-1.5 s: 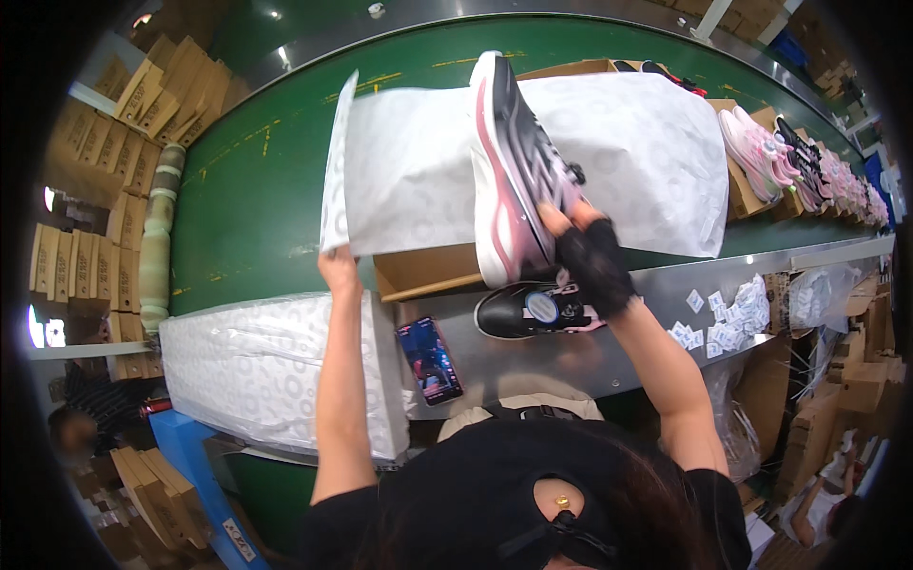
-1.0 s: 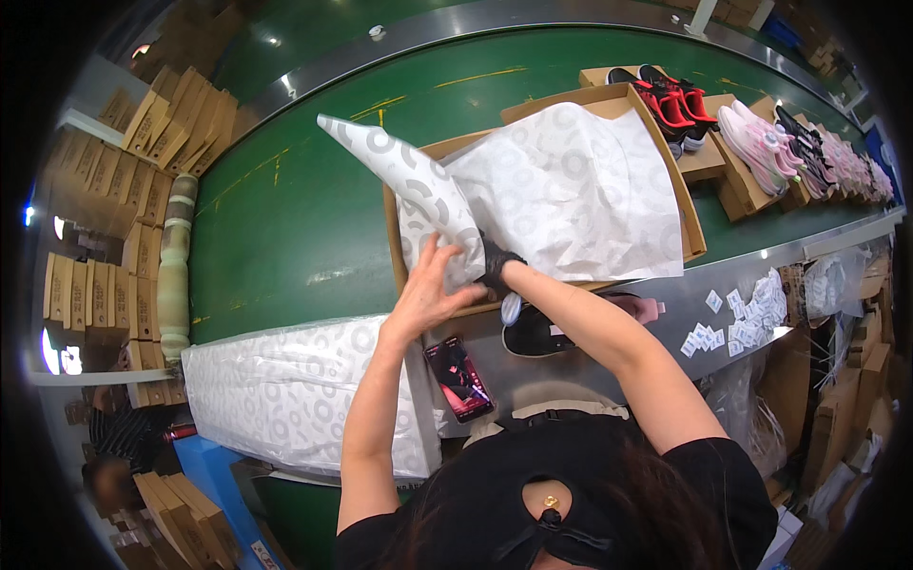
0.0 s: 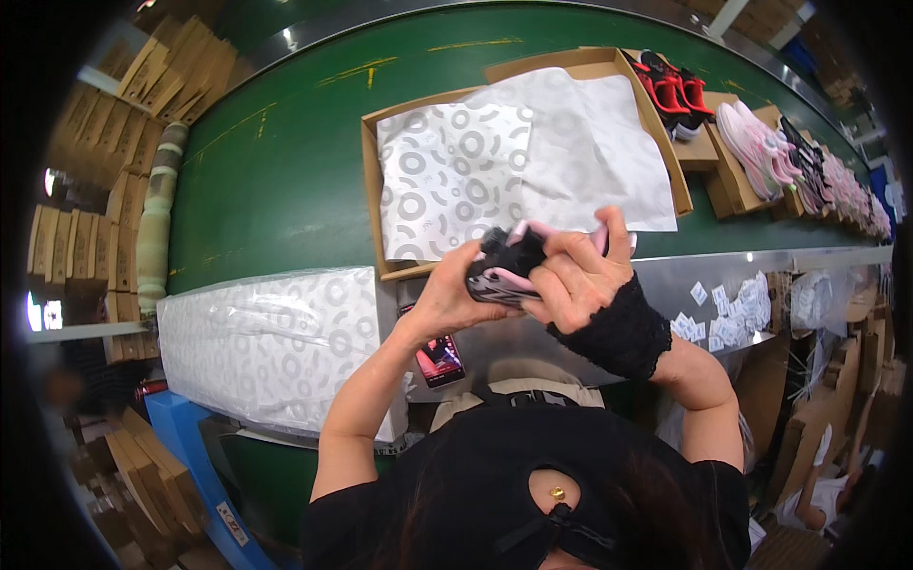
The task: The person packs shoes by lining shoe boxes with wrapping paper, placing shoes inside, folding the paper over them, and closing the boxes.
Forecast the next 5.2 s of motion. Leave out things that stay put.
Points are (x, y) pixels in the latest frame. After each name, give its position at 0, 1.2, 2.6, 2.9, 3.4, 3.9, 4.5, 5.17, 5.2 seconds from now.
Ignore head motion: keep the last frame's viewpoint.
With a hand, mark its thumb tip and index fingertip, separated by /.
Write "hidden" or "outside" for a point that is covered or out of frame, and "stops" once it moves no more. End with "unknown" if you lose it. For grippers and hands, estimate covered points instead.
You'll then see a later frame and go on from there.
brown cardboard shoe box: (524, 164) (454, 173) (330, 522) outside outside hidden hidden hidden hidden
black and red sneaker: (658, 88) (658, 88) (615, 89) (635, 151) (575, 327) (581, 352) stops
black and red sneaker: (683, 87) (683, 87) (652, 76) (646, 104) (595, 281) (584, 302) stops
brown cardboard shoe box: (693, 145) (693, 145) (693, 145) (693, 145) (693, 145) (616, 125) (607, 222) (583, 268) (583, 268)
small white desiccant packet: hidden hidden hidden hidden hidden hidden (694, 281) (581, 211) (564, 211)
left hand: (512, 315)/(495, 246) (412, 214)/(408, 217) (292, 492)/(307, 475) (399, 349)/(390, 335) (576, 228)/(563, 220) (616, 261)/(586, 234) (544, 261)/(524, 254) (317, 347)/(304, 345) (313, 349)/(304, 346)
right hand: (540, 292)/(551, 280) (555, 239)/(532, 216) (631, 123)/(632, 94) (650, 149)/(654, 132) (630, 346)/(629, 317) (625, 174)/(621, 133) (694, 276)/(700, 262) (599, 243)/(586, 220) (594, 251)/(579, 232)

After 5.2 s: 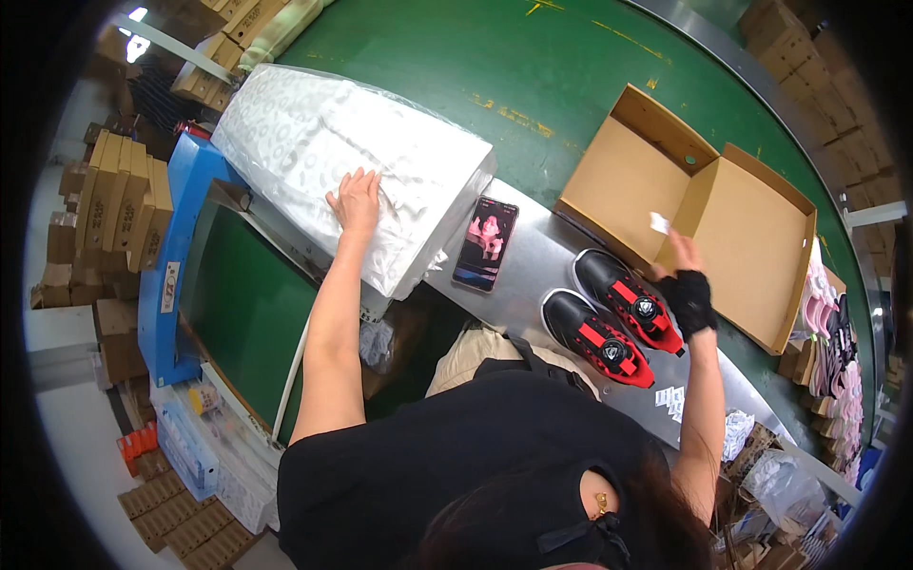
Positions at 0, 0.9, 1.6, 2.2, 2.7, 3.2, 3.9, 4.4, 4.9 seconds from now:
black and red sneaker: (596, 339) (596, 339) (596, 339) (616, 212) (614, 171) hidden hidden hidden hidden
black and red sneaker: (628, 299) (628, 299) (628, 299) (628, 299) (628, 299) (628, 299) (635, 221) (631, 184) hidden
brown cardboard shoe box: (689, 214) (689, 214) (689, 214) (689, 214) (689, 214) (689, 214) (689, 214) (689, 214) (689, 150)
white patterned wrapping paper sheet: (357, 171) (746, 168) (724, 229) (729, 232) (732, 210) (691, 212) (720, 185) (720, 185) hidden
left hand: (376, 177)/(368, 172) (771, 111)/(757, 68) (549, 125)/(519, 116) (570, 144)/(563, 143) (622, 125)/(621, 129) (615, 216)/(626, 186) (615, 248)/(622, 196) (641, 188)/(629, 191) (578, 156)/(567, 161)
right hand: (660, 272)/(659, 248) (690, 233)/(707, 185) (789, 373)/(782, 370) (662, 290)/(659, 285) (616, 193)/(612, 195) (700, 297)/(714, 293) (719, 255)/(757, 234) (649, 305)/(656, 292) (653, 263)/(655, 235)

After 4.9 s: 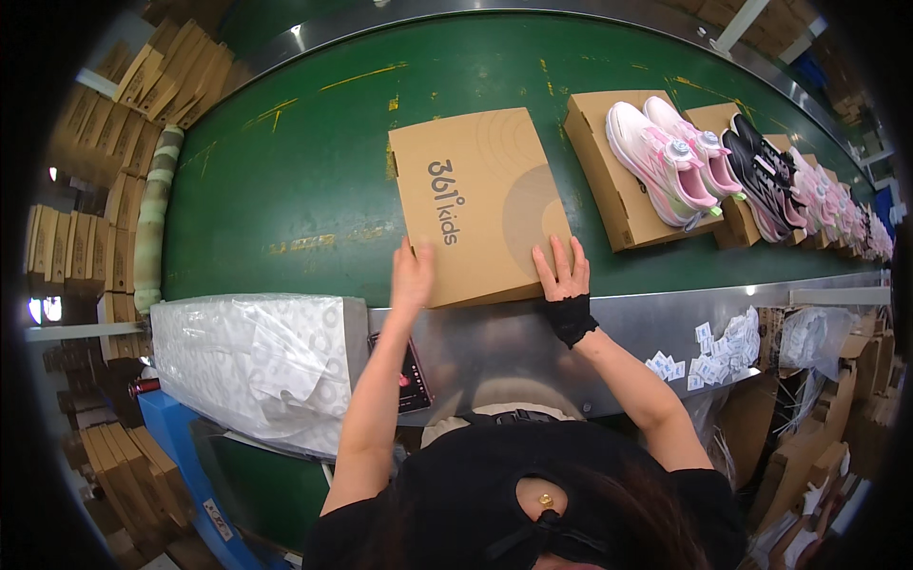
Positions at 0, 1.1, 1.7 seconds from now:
brown cardboard shoe box: (479, 207) (225, 427) (263, 500)
left hand: (421, 235)/(421, 238) (194, 436)/(217, 389) (243, 503)/(267, 494)
right hand: (558, 272)/(540, 249) (555, 291)/(553, 258) (676, 200)/(683, 174)

